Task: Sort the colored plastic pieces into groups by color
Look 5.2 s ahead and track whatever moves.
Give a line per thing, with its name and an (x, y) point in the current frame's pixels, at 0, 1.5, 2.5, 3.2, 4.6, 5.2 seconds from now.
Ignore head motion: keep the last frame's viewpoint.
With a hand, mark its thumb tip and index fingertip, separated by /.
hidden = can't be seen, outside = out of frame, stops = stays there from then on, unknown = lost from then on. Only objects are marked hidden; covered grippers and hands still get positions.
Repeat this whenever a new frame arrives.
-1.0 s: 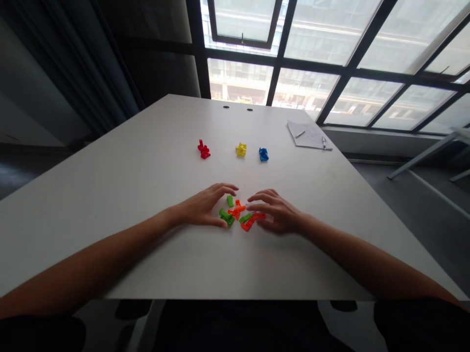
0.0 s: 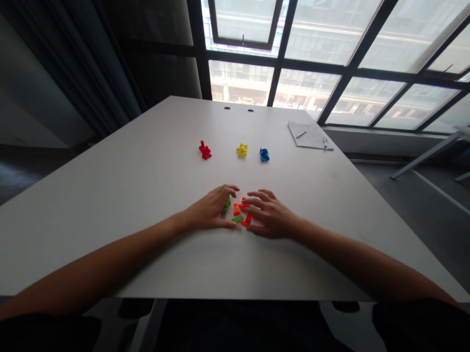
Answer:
green plastic pieces: (228, 205) (209, 193) (209, 193) (209, 194) (208, 169) (200, 170)
orange plastic pieces: (243, 212) (248, 216) (249, 216) (244, 210) (241, 172) (244, 171)
white plastic pieces: hidden (264, 202) (271, 175) (278, 176) stops
left hand: (237, 228)/(236, 201) (242, 224)/(256, 220) (240, 217)/(252, 212) (216, 202)/(219, 192) (217, 171)/(213, 170) (233, 209)/(238, 205)
right hand: (248, 228)/(240, 211) (266, 199)/(260, 200) (266, 174)/(266, 170) (245, 235)/(235, 203) (243, 179)/(239, 173) (272, 177)/(278, 165)

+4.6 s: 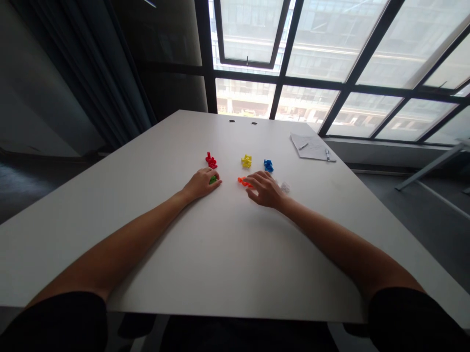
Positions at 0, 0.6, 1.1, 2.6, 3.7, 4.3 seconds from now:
left hand: (221, 182)/(218, 181) (238, 220)/(243, 216) (246, 233)/(252, 232) (243, 232)/(247, 201) stops
right hand: (247, 190)/(243, 184) (276, 188)/(281, 176) (268, 204)/(266, 182) (249, 237)/(249, 201) (248, 234)/(248, 201) (249, 226)/(248, 204)

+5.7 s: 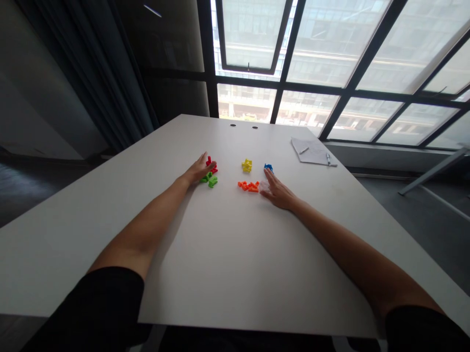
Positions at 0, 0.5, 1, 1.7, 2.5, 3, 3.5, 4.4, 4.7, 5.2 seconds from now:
green plastic pieces: (210, 180) (227, 180) (217, 187) (218, 198) (220, 195) (213, 194) (206, 190) (188, 194) (169, 189) (169, 189)
orange plastic pieces: (249, 187) (247, 188) (239, 196) (229, 215) (216, 206) hidden hidden (186, 187) stops
white plastic pieces: (264, 188) (262, 188) (257, 207) (246, 212) hidden hidden hidden hidden hidden hidden
red plastic pieces: (212, 165) (224, 174) (237, 185) (229, 192) (230, 187) (230, 185) (211, 189) hidden hidden (166, 187)
yellow plastic pieces: (247, 166) (249, 165) (254, 183) (241, 186) (241, 186) (226, 177) (230, 175) hidden hidden (186, 167)
blue plastic pieces: (268, 168) (257, 171) (262, 195) (250, 203) (242, 199) (246, 190) (228, 184) (200, 175) (195, 176) (179, 179)
left hand: (216, 162)/(209, 153) (252, 154)/(253, 158) (237, 167)/(242, 168) (221, 214)/(222, 178) (253, 233)/(265, 218) (248, 210)/(251, 206) (250, 202)/(253, 182) (209, 180)/(206, 176) (218, 181)/(215, 176) (219, 199)/(217, 199)
right hand: (259, 191)/(264, 170) (259, 162)/(259, 156) (260, 199)/(258, 176) (255, 230)/(255, 185) (251, 195)/(251, 174) (253, 167)/(241, 171) (256, 167)/(252, 163) (249, 175)/(247, 176) stops

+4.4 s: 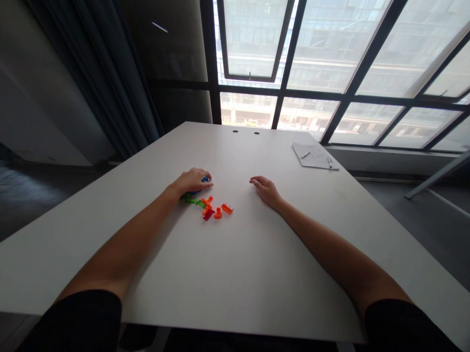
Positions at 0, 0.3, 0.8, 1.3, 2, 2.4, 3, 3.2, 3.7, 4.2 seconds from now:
green plastic pieces: (192, 198) (175, 195) stops
blue plastic pieces: (205, 180) (200, 181) (187, 185) stops
left hand: (213, 185)/(210, 181) (222, 186)/(218, 181) (223, 203)/(220, 203) (213, 191)/(208, 192) (216, 180)/(214, 181) (222, 198)/(226, 195) (234, 205)/(238, 204) stops
right hand: (252, 180)/(250, 181) (252, 180)/(250, 181) (252, 181)/(250, 181) (252, 181)/(250, 182) (253, 181)/(249, 182) (260, 174)/(257, 178) (281, 204)/(274, 199) stops

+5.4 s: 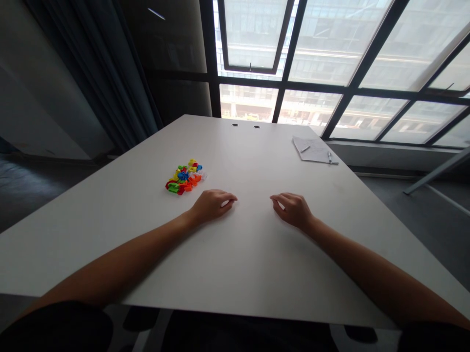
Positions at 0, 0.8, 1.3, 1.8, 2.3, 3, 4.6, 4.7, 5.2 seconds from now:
green plastic pieces: (173, 187) (173, 187) (173, 187) (173, 187) (173, 187) (173, 187) (176, 190) (176, 191) (195, 197)
orange plastic pieces: (190, 184) (190, 184) (190, 184) (190, 184) (190, 184) (190, 184) (194, 182) (195, 183) (232, 218)
white plastic pieces: (201, 176) (201, 176) (201, 176) (201, 176) (201, 176) (201, 176) (206, 178) (208, 178) (256, 208)
yellow plastic pieces: (190, 165) (190, 165) (190, 165) (190, 165) (190, 165) (190, 165) (195, 167) (202, 171) (243, 196)
blue plastic pieces: (184, 176) (184, 176) (184, 176) (184, 176) (184, 176) (184, 176) (201, 169) (204, 170) (247, 200)
left hand: (232, 201)/(236, 202) (240, 203)/(244, 185) (243, 215)/(242, 183) (242, 218)/(241, 193) (243, 218)/(242, 193) (244, 218)/(241, 192) (207, 172)/(201, 161) (208, 174)/(203, 163) (253, 209)/(255, 193)
right hand: (275, 201)/(270, 202) (264, 207)/(271, 177) (257, 216)/(263, 184) (256, 219)/(260, 193) (256, 218)/(261, 193) (256, 219)/(260, 193) (289, 189)/(286, 187) stops

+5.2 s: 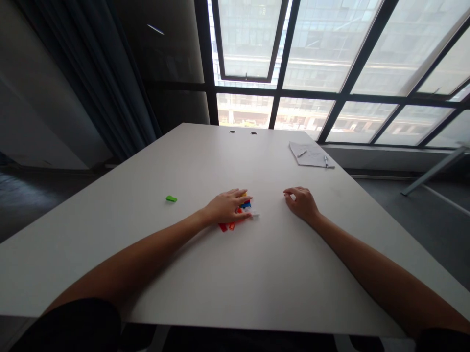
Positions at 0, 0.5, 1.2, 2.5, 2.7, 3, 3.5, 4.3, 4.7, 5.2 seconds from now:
green plastic pieces: (194, 205) (234, 218) stops
orange plastic pieces: (231, 225) (241, 224) (248, 229) stops
white plastic pieces: (254, 215) (268, 219) stops
yellow plastic pieces: (242, 202) (241, 201) (254, 200) stops
left hand: (252, 215)/(253, 199) (190, 185)/(196, 178) (249, 210)/(252, 194) (227, 207)/(232, 208) (227, 208)/(231, 209) (227, 208)/(231, 209) (226, 202)/(231, 196) stops
right hand: (287, 194)/(283, 194) (286, 194)/(282, 195) (283, 197)/(279, 198) (271, 207)/(266, 207) (271, 207)/(268, 208) (272, 206)/(270, 205) (284, 199)/(279, 194) (284, 199)/(279, 196) (274, 204)/(272, 204) (271, 210)/(269, 205)

